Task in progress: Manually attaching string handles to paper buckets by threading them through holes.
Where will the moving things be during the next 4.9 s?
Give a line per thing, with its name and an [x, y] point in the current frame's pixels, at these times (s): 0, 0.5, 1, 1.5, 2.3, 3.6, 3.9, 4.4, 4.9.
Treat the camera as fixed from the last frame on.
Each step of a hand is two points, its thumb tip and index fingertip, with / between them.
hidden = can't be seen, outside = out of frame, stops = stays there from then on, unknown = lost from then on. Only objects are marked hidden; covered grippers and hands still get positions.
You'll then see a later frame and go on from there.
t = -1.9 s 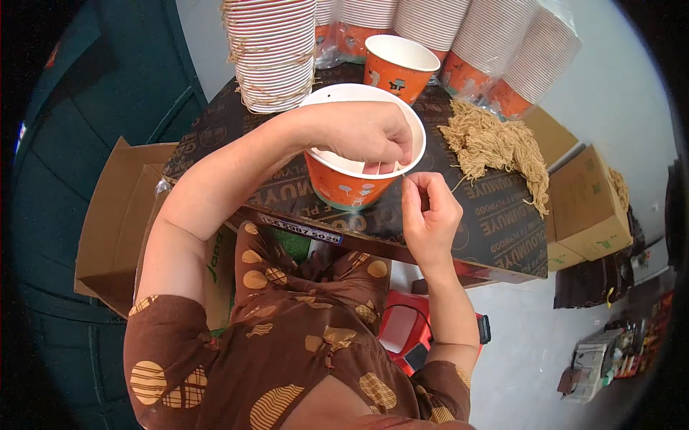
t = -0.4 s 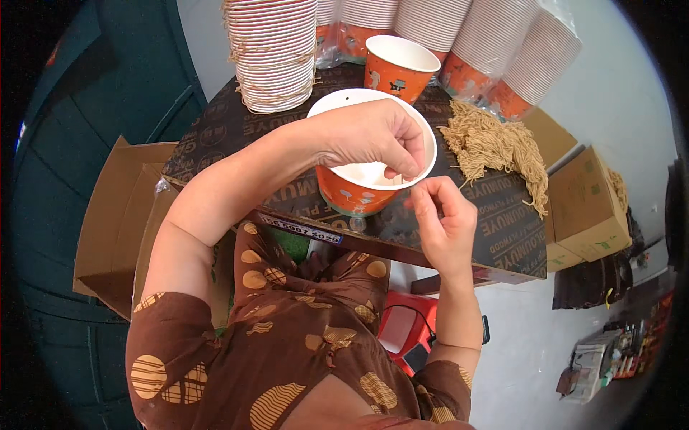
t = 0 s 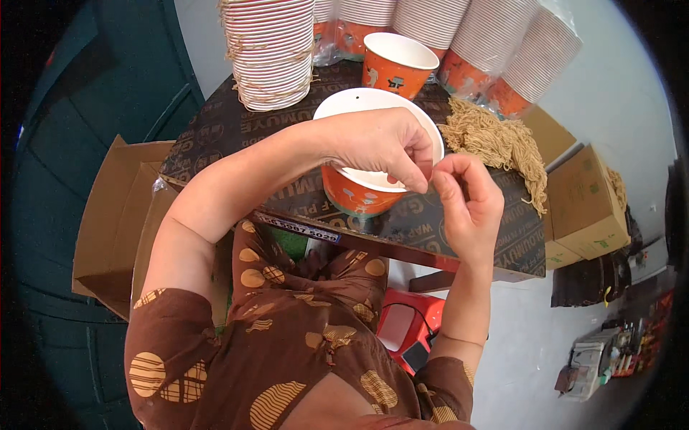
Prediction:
orange paper bucket: [374, 154] [377, 151] [377, 151] [379, 152] [380, 152] [389, 142] stops
tan twine string: [434, 178] [442, 146] [447, 179] [435, 196] [444, 168] [427, 204] stops
left hand: [416, 191]/[419, 184] [430, 179]/[424, 177] [437, 171]/[428, 172] [436, 170]/[426, 170] [429, 173]/[425, 165] [415, 173]/[419, 163] [414, 166]/[416, 162] [412, 165]/[413, 161] [413, 158]/[413, 153]
right hand: [437, 174]/[439, 171] [443, 128]/[442, 120] [448, 165]/[451, 170] [436, 178]/[439, 162] [428, 182]/[434, 179] [429, 175]/[425, 159] [432, 172]/[427, 165] [429, 171]/[425, 159] [427, 170]/[425, 167]

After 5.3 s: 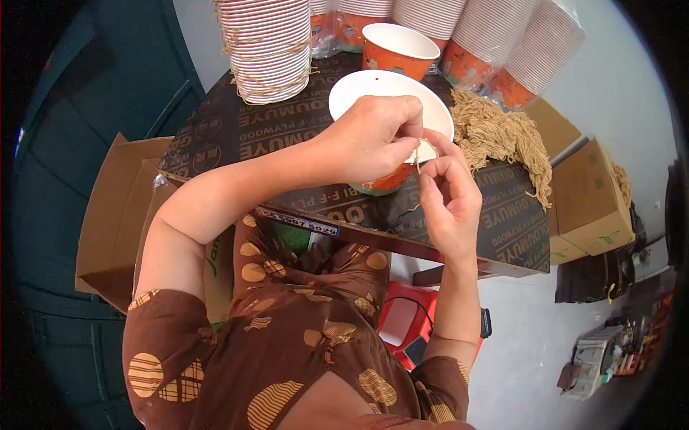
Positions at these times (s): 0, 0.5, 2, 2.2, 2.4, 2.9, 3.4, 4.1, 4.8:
left hand: [411, 144]/[407, 139] [406, 136]/[399, 133] [407, 157]/[410, 150] [408, 156]/[411, 149] [411, 155]/[411, 149] [414, 151]/[412, 146] [414, 148]/[414, 144] [407, 166]/[416, 155] [399, 149]/[401, 145]
right hand: [422, 177]/[425, 176] [430, 184]/[433, 184] [427, 158]/[434, 158] [425, 157]/[431, 158] [423, 158]/[428, 155] [421, 167]/[425, 158] [424, 163]/[425, 161] [427, 159]/[423, 164] [428, 187]/[425, 182]

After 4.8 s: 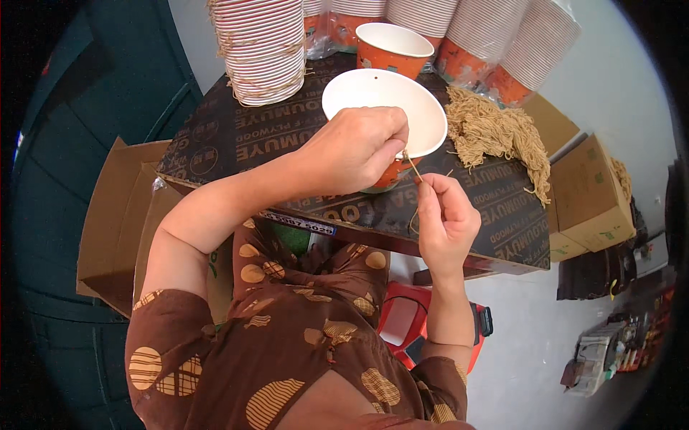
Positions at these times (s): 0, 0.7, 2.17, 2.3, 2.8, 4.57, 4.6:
orange paper bucket: [382, 130] [376, 126] [349, 119] stops
tan twine string: [418, 175] [415, 176] [401, 142] [405, 151] [401, 137] [398, 124] [399, 125]
left hand: [392, 146]/[394, 143] [385, 130]/[382, 129] [370, 148]/[359, 141] [373, 151]/[364, 140] [330, 137]/[329, 131] [355, 230]/[354, 232] [354, 231]/[353, 233]
right hand: [422, 185]/[419, 179] [424, 189]/[419, 184] [450, 192]/[447, 197] [441, 217]/[432, 220] [425, 215]/[417, 196] [423, 203]/[420, 191] [421, 206]/[418, 194]

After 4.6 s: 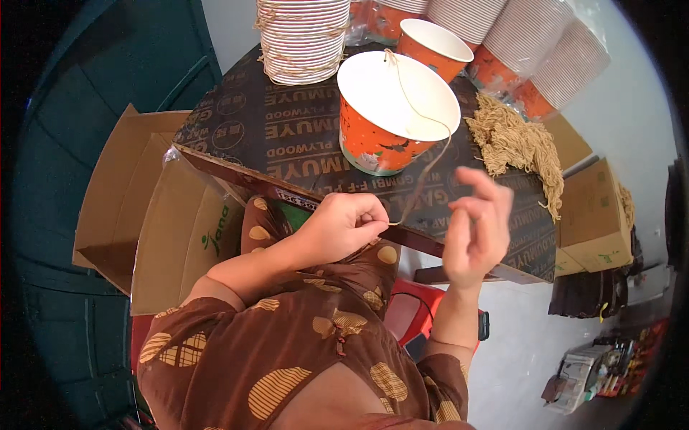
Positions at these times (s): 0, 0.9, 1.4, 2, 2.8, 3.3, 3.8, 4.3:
orange paper bucket: [394, 114] [394, 114] [392, 118] [393, 129] [388, 130] [390, 130] [406, 135] [396, 129]
tan twine string: [439, 125] [434, 123] [432, 123] [434, 132] [451, 135] [459, 138] [459, 154] [457, 145]
left hand: [383, 224]/[381, 225] [370, 135]/[377, 108] [380, 141]/[378, 133] [381, 162]/[386, 145] [414, 156]/[412, 152] [422, 141]/[419, 148] [440, 158]/[433, 162] [443, 153]/[437, 153]
right hand: [457, 207]/[457, 196] [430, 189]/[436, 191] [427, 176]/[433, 182] [426, 177]/[432, 181] [425, 173]/[432, 177] [439, 191]/[446, 186] [446, 182]/[452, 180] [443, 175]/[448, 174]

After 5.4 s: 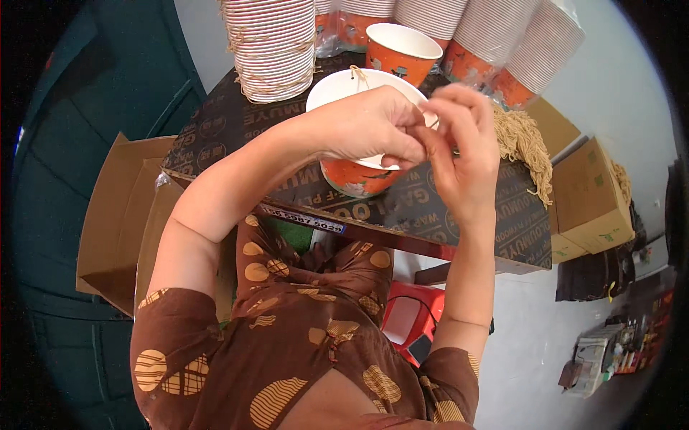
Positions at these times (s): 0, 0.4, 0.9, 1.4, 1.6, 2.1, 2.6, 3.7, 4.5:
orange paper bucket: [368, 134] [367, 132] [367, 131] [362, 129] [364, 128] [387, 123] [386, 124] [390, 131] [391, 131]
tan twine string: [422, 126] [419, 149] [415, 151] [416, 138] [416, 138] [409, 140] [409, 140] [417, 138] [416, 140]
left hand: [417, 161]/[421, 160] [421, 147]/[414, 148] [418, 148]/[412, 143] [412, 150]/[409, 145] [405, 144]/[407, 138] [398, 136]/[402, 133] [400, 136]/[404, 133] [407, 140]/[407, 138] [406, 140]/[409, 137]
right hand: [429, 127]/[432, 112] [423, 162]/[430, 150] [419, 159]/[424, 157] [428, 152]/[426, 144] [423, 149]/[421, 141] [417, 150]/[418, 143] [413, 150]/[414, 135] [419, 139]/[421, 138] [416, 154]/[418, 145]

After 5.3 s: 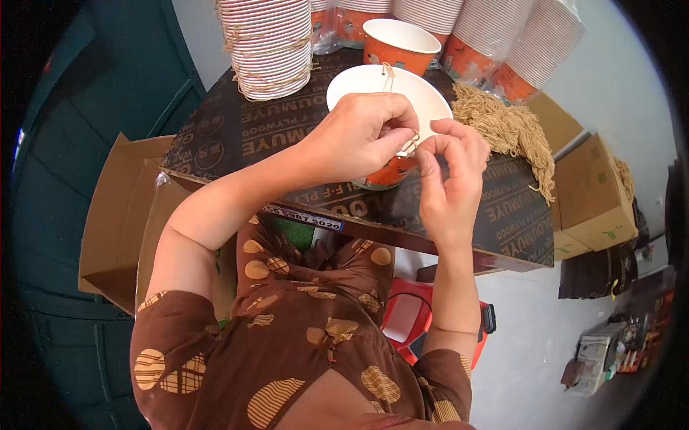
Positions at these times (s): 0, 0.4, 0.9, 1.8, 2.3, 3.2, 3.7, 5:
orange paper bucket: [388, 127] [388, 125] [389, 125] [384, 132] [379, 138] stops
tan twine string: [413, 138] [411, 133] [407, 140] [396, 150] [394, 153] [381, 124] [383, 125] [386, 128]
left hand: [404, 135]/[406, 130] [406, 126]/[402, 124] [399, 118]/[394, 119] [383, 144]/[384, 138] [387, 146]/[380, 145] [374, 171]/[374, 172] [375, 166]/[375, 164] [380, 166]/[377, 167]
right hand: [421, 153]/[426, 149] [413, 167]/[421, 166] [413, 176]/[418, 175] [410, 156]/[414, 155] [404, 165]/[408, 162] [398, 165]/[409, 165] [397, 172]/[403, 167] [403, 171]/[405, 167]

